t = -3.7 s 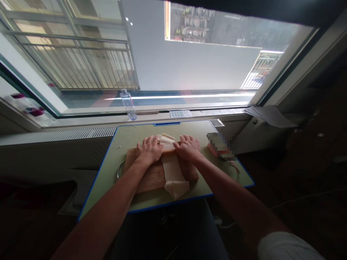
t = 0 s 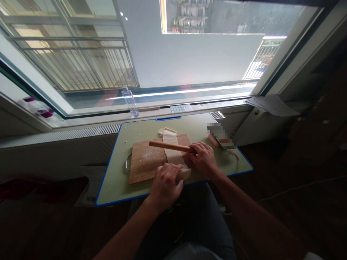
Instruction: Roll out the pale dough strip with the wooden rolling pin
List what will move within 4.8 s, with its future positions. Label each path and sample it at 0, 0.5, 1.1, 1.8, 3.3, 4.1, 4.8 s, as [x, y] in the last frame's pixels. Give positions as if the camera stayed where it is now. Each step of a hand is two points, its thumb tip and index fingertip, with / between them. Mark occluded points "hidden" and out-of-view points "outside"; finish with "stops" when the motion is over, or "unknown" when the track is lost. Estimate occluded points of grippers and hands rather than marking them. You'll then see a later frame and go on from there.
wooden rolling pin: [173, 147] [180, 141] [185, 135] [183, 138] [212, 88] [198, 79] [185, 124]
pale dough strip: [173, 154] [175, 148] [178, 152] [166, 156] [175, 136] [162, 118] [157, 149]
left hand: [180, 180]/[183, 169] [174, 164]/[174, 162] [150, 165]/[146, 163] [163, 145]/[161, 144] unknown
right hand: [190, 152]/[188, 148] [193, 149]/[193, 145] [195, 148]/[195, 144] [193, 150]/[193, 146] [188, 120]/[201, 125] [180, 102]/[192, 109] [180, 135]/[187, 134]

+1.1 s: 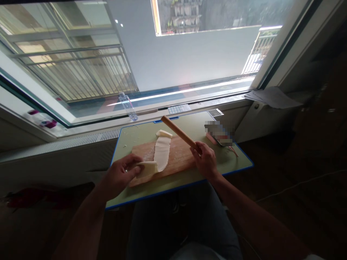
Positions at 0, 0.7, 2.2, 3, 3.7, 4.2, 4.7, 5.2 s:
wooden rolling pin: [182, 135] [180, 138] [198, 88] [186, 80] [182, 124] [164, 120] [170, 134] [172, 146]
pale dough strip: [162, 155] [157, 158] [160, 139] [151, 121] [151, 152] [162, 151] [159, 151] [154, 159]
left hand: [146, 168]/[143, 166] [160, 147]/[158, 146] unknown
right hand: [193, 148]/[193, 144] [191, 150]/[191, 146] [178, 121]/[192, 125] [171, 104]/[184, 109] [178, 135]/[184, 134] [169, 130]/[173, 126] [172, 151]/[180, 153] [169, 166]/[176, 168]

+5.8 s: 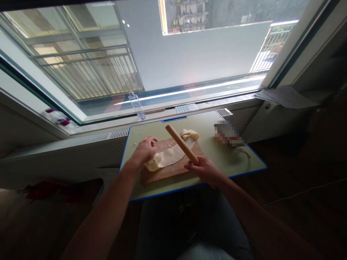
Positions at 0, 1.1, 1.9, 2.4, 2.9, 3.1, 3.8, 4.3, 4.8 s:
wooden rolling pin: [184, 147] [186, 138] [185, 149] [189, 142] [193, 137] [185, 144] [187, 136] [182, 153] [183, 155]
pale dough strip: [170, 155] [170, 155] [185, 146] [181, 153] [183, 153] [183, 154] [184, 151] [183, 147] [183, 150]
wooden cutting board: [171, 159] [177, 154] stops
left hand: [154, 150]/[157, 143] [166, 167]/[160, 158] [174, 122]/[172, 120] [170, 127]/[168, 124] [175, 120]/[175, 120] [167, 124]/[166, 121] [187, 176]/[188, 162] [186, 176]/[186, 166] [177, 146]/[176, 138]
right hand: [184, 167]/[190, 169] [191, 151]/[193, 152] [191, 164]/[195, 166] [193, 157]/[197, 160] [196, 152]/[202, 156] [193, 155]/[199, 157] [192, 148]/[196, 148] [193, 161]/[194, 157] [191, 149]/[192, 140]

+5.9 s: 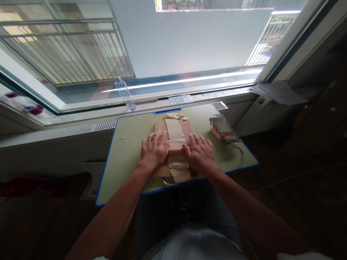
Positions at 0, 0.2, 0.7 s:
wooden rolling pin: [176, 152] [176, 147] [176, 143]
left hand: [168, 141]/[165, 132] [168, 133]/[166, 127] [166, 127]/[164, 125]
right hand: [185, 145]/[190, 135] [184, 136]/[189, 127] [184, 133]/[189, 123]

